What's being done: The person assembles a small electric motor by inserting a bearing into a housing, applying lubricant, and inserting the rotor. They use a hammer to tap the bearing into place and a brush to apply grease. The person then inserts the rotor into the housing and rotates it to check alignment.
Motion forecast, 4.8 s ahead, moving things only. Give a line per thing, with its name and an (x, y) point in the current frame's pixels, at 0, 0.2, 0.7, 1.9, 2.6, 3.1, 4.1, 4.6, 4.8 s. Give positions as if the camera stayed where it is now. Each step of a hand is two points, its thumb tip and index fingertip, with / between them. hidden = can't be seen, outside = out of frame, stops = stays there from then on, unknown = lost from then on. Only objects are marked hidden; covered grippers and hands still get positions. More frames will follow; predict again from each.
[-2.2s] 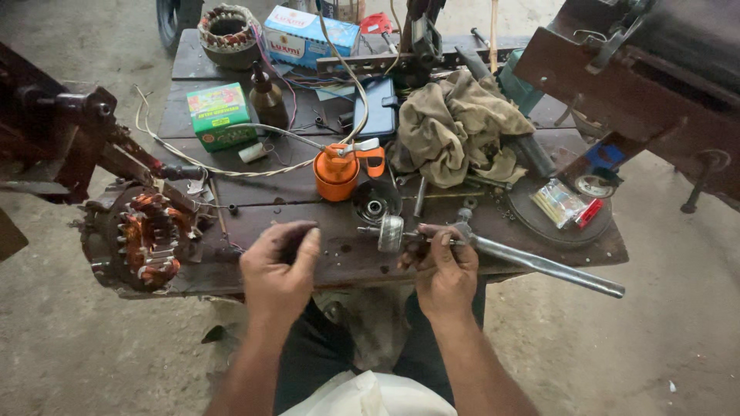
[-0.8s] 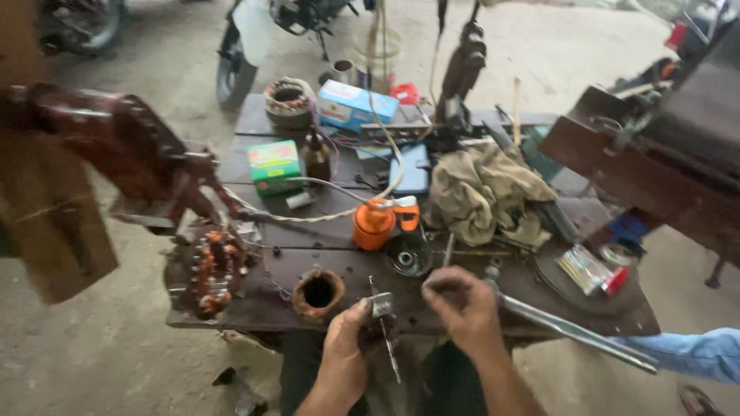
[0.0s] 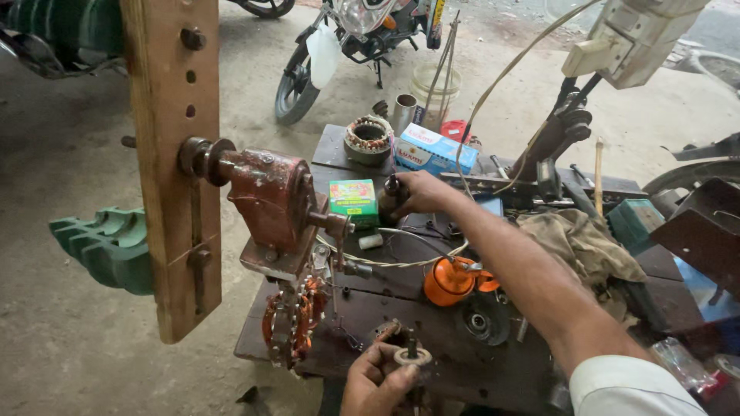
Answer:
metal rotor with shaft: (413, 358) (410, 347) (445, 371) (465, 384) (461, 374) (460, 356) (475, 342) (455, 347) (433, 352)
brown oil bottle with nozzle: (392, 199) (400, 190) (520, 276) (569, 322) (529, 297) (555, 315) (561, 360) (537, 238) (446, 213)
left hand: (407, 366)/(408, 353) (405, 358)/(399, 328) (444, 375)/(440, 366) (470, 391)/(461, 384) (461, 372)/(455, 372) (443, 344)/(464, 358) (456, 333)/(481, 342) (431, 339)/(462, 347) (403, 344)/(439, 348)
right hand: (396, 217)/(393, 189) (399, 210)/(398, 177) (505, 308)/(501, 262) (535, 326)/(536, 316) (521, 305)/(508, 281) (537, 322)/(541, 289) (526, 360)/(528, 346) (508, 257)/(530, 204) (441, 232)/(438, 190)

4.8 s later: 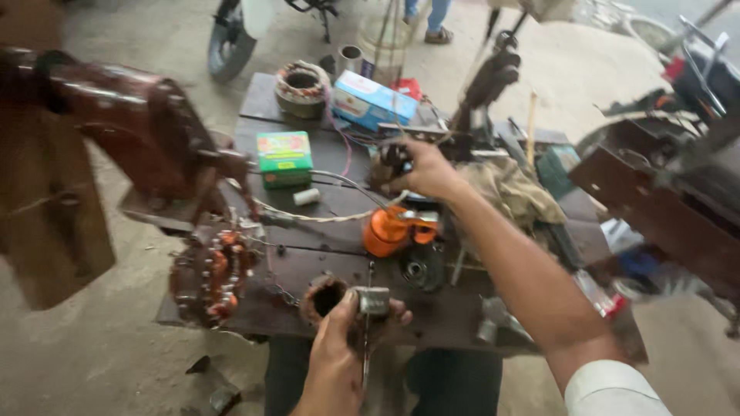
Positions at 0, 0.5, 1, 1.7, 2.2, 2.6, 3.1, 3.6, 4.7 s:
metal rotor with shaft: (372, 302) (339, 272) (354, 282) (361, 300) (332, 301) stops
brown oil bottle with nozzle: (390, 169) (364, 183) stops
left hand: (342, 295)/(378, 298) (308, 277)/(342, 276) (328, 302)/(358, 278) (343, 359)/(278, 315) (361, 333)/(286, 273) (360, 326)/(291, 272) (359, 324)/(290, 271) (359, 322)/(290, 271) (360, 320)/(299, 271)
right hand: (388, 191)/(385, 150) (420, 161)/(433, 139) (399, 339)/(395, 327) (408, 287)/(411, 292) (352, 286)/(367, 284) (348, 294)/(366, 288) (344, 294)/(348, 282) (347, 300)/(344, 285) (351, 310)/(343, 286)

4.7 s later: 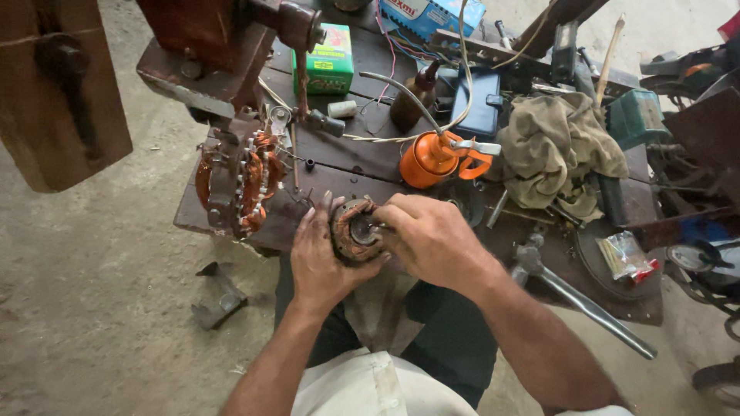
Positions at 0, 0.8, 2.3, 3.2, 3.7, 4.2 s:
left hand: (386, 255)/(327, 194) (381, 260)/(345, 199) stops

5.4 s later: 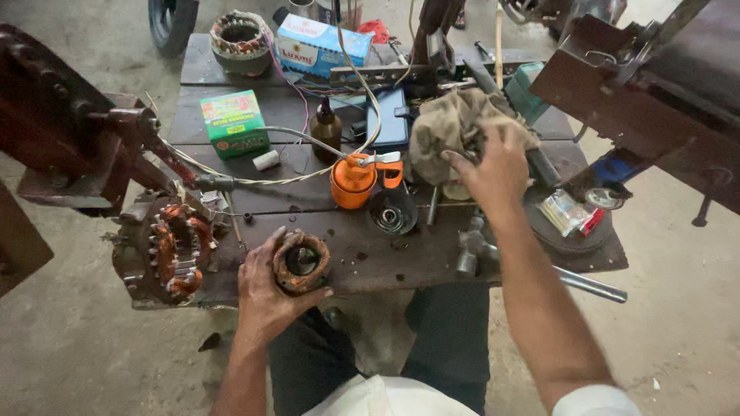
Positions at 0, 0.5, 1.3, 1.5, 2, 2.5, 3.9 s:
round dark motor end cap: (392, 214) (392, 216) (371, 245) (369, 247) (288, 264) stops
right hand: (453, 152)/(482, 127) (373, 237)/(414, 184) (371, 273)/(361, 221) (372, 278)/(362, 216) (300, 294)/(284, 223) (304, 300)/(282, 222) (312, 302)/(281, 228)

